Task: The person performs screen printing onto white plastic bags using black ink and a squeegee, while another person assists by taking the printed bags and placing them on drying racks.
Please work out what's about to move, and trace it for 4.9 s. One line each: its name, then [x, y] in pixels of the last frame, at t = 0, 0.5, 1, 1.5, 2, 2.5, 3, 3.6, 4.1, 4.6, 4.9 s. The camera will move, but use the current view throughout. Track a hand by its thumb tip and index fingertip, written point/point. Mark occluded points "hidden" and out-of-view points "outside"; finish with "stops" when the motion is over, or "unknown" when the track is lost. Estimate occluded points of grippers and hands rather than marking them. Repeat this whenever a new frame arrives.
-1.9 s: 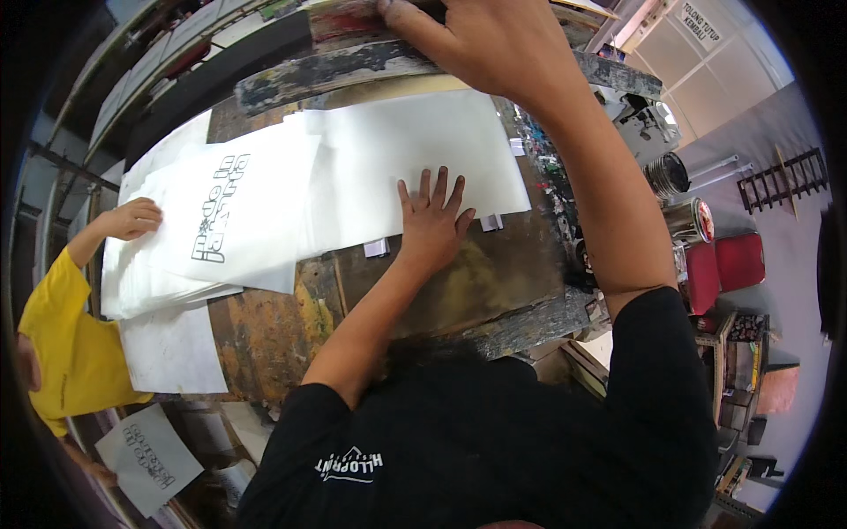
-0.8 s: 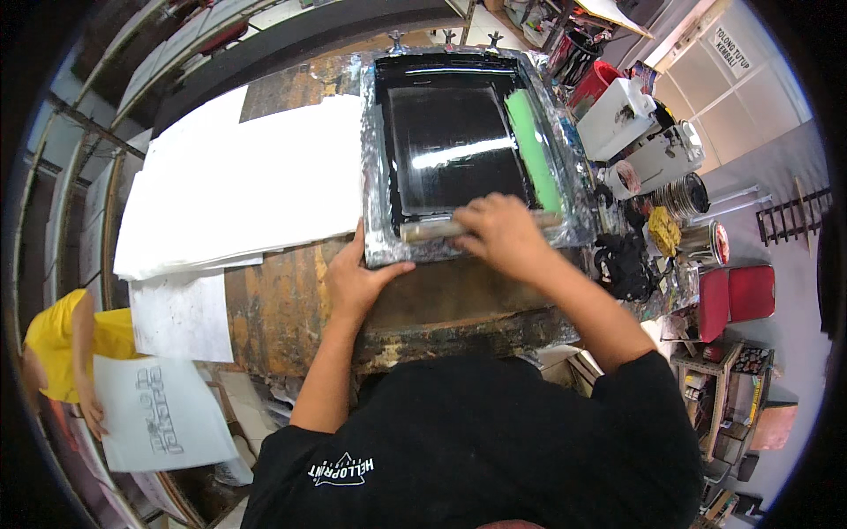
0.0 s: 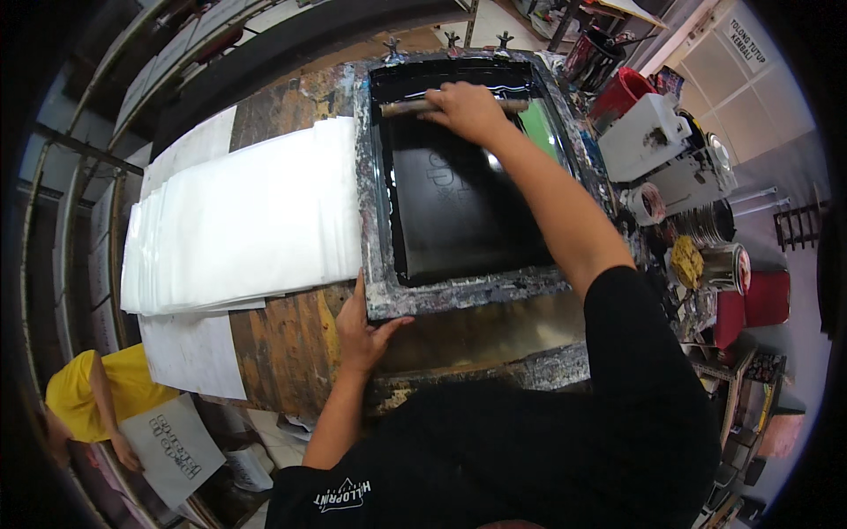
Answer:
ink-stained screen printing frame: [470, 183] [483, 159] [440, 59] [468, 106] [489, 97] [491, 67] [478, 76] [474, 182] [459, 183] [466, 176] [475, 182]
wooden-handled squeegee: [455, 106] [517, 182] [443, 3] [470, 42] [490, 37] [388, 11] [426, 36] [496, 268] [503, 154] [509, 162] [493, 272]
white plastic bag: hidden [436, 263] [438, 184] [257, 257] [207, 496] stops
white plastic bag: hidden hidden hidden hidden [452, 182] [448, 185] [458, 192] [438, 214] [421, 232] [433, 237] [433, 237]
left hand: [411, 320]/[359, 268] [379, 265]/[318, 211] [441, 242]/[388, 201] [254, 254]/[197, 229] [523, 230]/[511, 193] [527, 227]/[520, 195] [516, 210]/[490, 172] [420, 312]/[356, 256] [446, 302]/[381, 223] [388, 262]/[287, 208] [416, 312]/[362, 262]
right hand: [424, 117]/[433, 102] [464, 203]/[493, 169] outside/[503, 24] [432, 31]/[489, 12] [420, 38]/[487, 16] outside/[505, 6] [408, 6]/[483, 21] [475, 287]/[469, 255] [462, 160]/[484, 119] [448, 165]/[478, 86] [466, 296]/[462, 268]

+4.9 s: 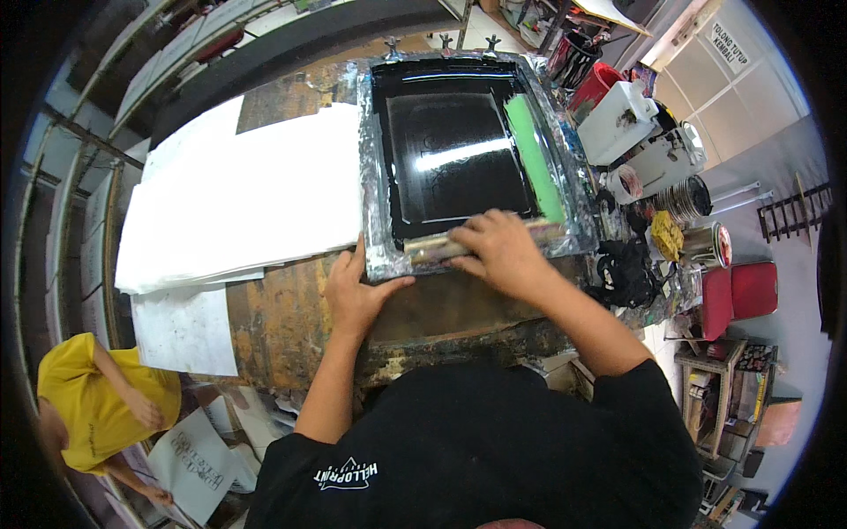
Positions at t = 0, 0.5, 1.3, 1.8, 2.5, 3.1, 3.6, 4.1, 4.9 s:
ink-stained screen printing frame: [466, 159] [460, 164] [468, 114] [463, 30] [484, 65] [473, 28] [464, 122] [458, 162] [462, 147]
wooden-handled squeegee: [483, 239] [446, 93] [504, 108] outside [475, 18] [481, 66] [484, 107] [471, 205] [467, 174]
white plastic bag: [429, 201] [429, 201] [429, 201] [443, 142] [262, 203] [262, 203] [262, 203] [262, 203] hidden
white plastic bag: hidden hidden hidden hidden [446, 167] [445, 168] [444, 202] hidden hidden
left hand: [410, 282]/[360, 235] [409, 296]/[359, 244] [405, 214]/[324, 165] [398, 175]/[366, 152] [510, 213]/[500, 181] [512, 217]/[505, 188] [396, 188]/[334, 137] [413, 291]/[358, 237] [406, 277]/[356, 232]
right hand: [458, 263]/[454, 236] [412, 102]/[425, 91] [448, 120]/[482, 94] outside/[495, 13] [433, 4]/outside outside [435, 105]/[465, 41] [450, 225]/[446, 198] [433, 191]/[449, 171]

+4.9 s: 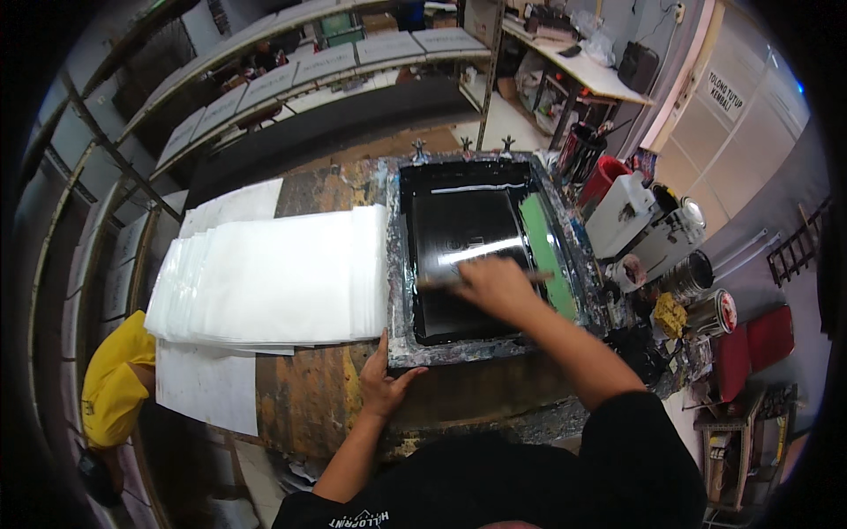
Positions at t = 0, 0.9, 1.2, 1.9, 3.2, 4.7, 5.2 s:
ink-stained screen printing frame: [480, 254] [489, 181] [489, 195] [485, 173] [483, 268] [459, 166] [492, 182]
wooden-handled squeegee: [484, 279] [502, 139] [504, 156] [436, 138] [493, 342] [470, 137] [448, 154]
white plastic bag: hidden [473, 253] [360, 288] [336, 278] [336, 278] hidden hidden
white plastic bag: hidden hidden hidden [465, 271] hidden [462, 260] [334, 274]
left hand: [426, 371]/[383, 327] [425, 282]/[397, 261] [280, 326]/[258, 308] [515, 318]/[508, 289] [430, 378]/[393, 332] [448, 304]/[410, 273] [466, 328]/[471, 301]
right hand: [454, 294]/[468, 276] [449, 143]/[486, 135] [445, 153]/[478, 137] [427, 113]/[483, 145] [471, 364]/[469, 338] [470, 120]/[504, 145] [464, 130]/[499, 140]

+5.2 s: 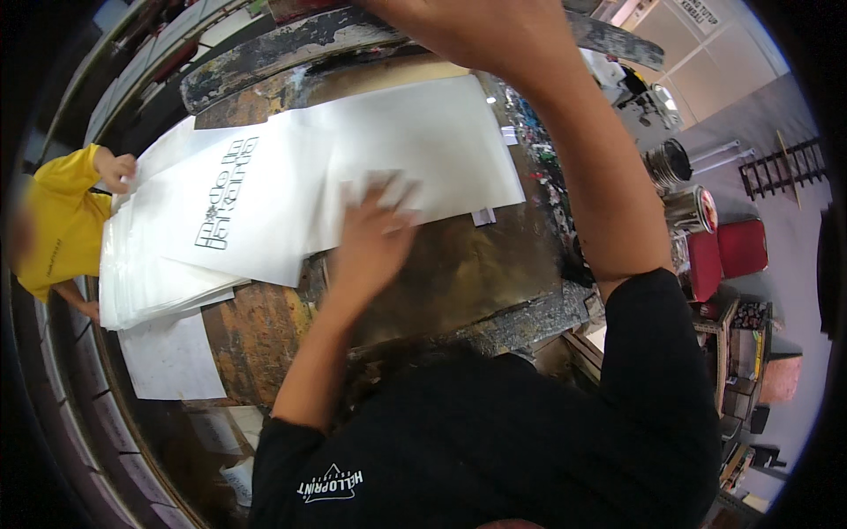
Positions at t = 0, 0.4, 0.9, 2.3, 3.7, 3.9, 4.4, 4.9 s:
ink-stained screen printing frame: [404, 29] [402, 31] [409, 103] [401, 134] [386, 11] [385, 14] [420, 137] [415, 149]
wooden-handled squeegee: [337, 5] outside [438, 92] [440, 188] outside outside [449, 183] [415, 145]
white plastic bag: hidden [414, 155] [242, 150] stops
left hand: [410, 222]/[411, 189] [463, 213]/[460, 180] [359, 211]/[301, 161] [370, 255]/[307, 211] [455, 220]/[448, 189] [462, 224]/[453, 192] [373, 258]/[314, 206] [389, 293]/[326, 246]
right hand: outside outside [394, 103]/[409, 41] [424, 218]/[434, 186] outside outside [422, 207]/[421, 168] [402, 167]/[397, 144]

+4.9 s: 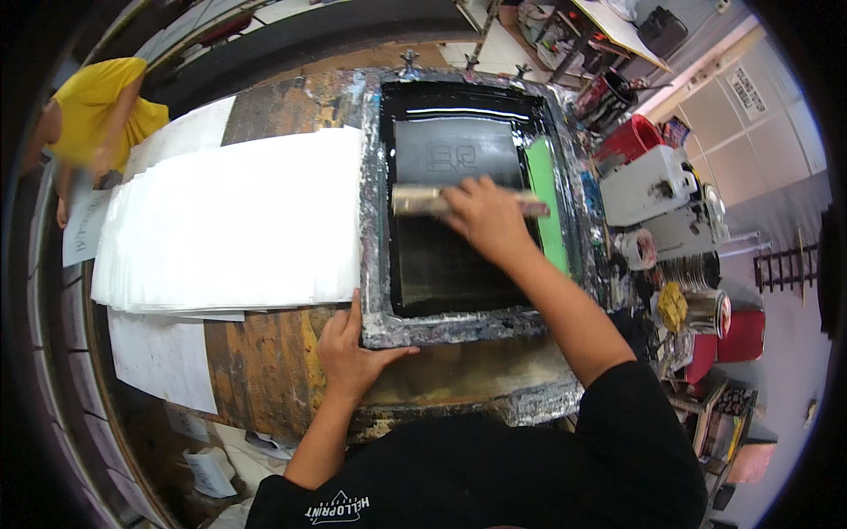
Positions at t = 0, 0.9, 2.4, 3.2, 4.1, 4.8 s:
ink-stained screen printing frame: [470, 209] [507, 183] [572, 107] [482, 212] [479, 219] [509, 152]
wooden-handled squeegee: [470, 202] [577, 165] [506, 21] [490, 245] [485, 297] [561, 105]
white plastic bag: hidden [454, 322] [335, 229] [335, 229] hidden hidden
white plastic bag: hidden hidden [475, 221] hidden hidden [468, 265]
left hand: [411, 351]/[355, 290] [434, 304]/[363, 242] [527, 301]/[510, 246] [419, 342]/[352, 271] [411, 339]/[353, 280] [435, 267]/[374, 221]
right hand: [450, 221]/[451, 197] [528, 164]/[565, 126] outside/[591, 88] [489, 247]/[471, 220] [461, 312]/[468, 285] [518, 90]/[553, 62]

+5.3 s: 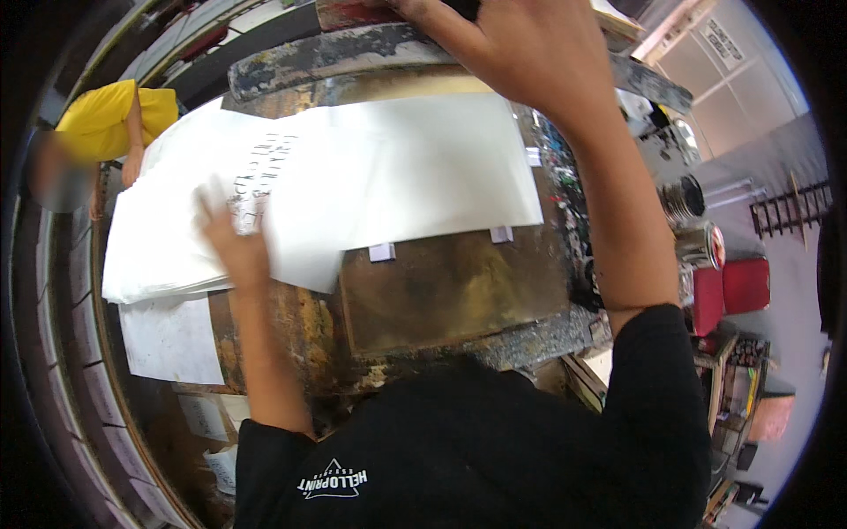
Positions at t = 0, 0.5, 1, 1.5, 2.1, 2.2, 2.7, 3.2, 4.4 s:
ink-stained screen printing frame: [443, 46] [462, 60] [451, 22] [447, 144] [442, 165] [441, 163] [446, 149] [424, 58] [462, 51]
wooden-handled squeegee: [423, 11] [445, 13] [462, 98] [471, 163] [438, 137] [431, 108] [479, 206] [455, 7] [440, 9]
white plastic bag: [271, 192] [234, 208] [234, 208] [234, 208] [234, 208] [234, 208] hidden hidden hidden
white plastic bag: hidden [417, 169] [430, 167] [416, 237] hidden hidden hidden [413, 155] [272, 170]
left hand: [282, 198]/[256, 171] [461, 204]/[456, 180] [479, 223]/[476, 194] [379, 242]/[325, 185] [396, 301]/[342, 248] [395, 301]/[340, 247] [385, 258]/[317, 209] [420, 234]/[362, 187] [474, 209]/[466, 181]
right hand: outside/[471, 16] outside/[472, 17] outside [434, 183]/[451, 145] [418, 154]/[418, 133] [407, 122]/[411, 106] [454, 223]/[463, 190] [434, 9]/outside outside/[478, 10]

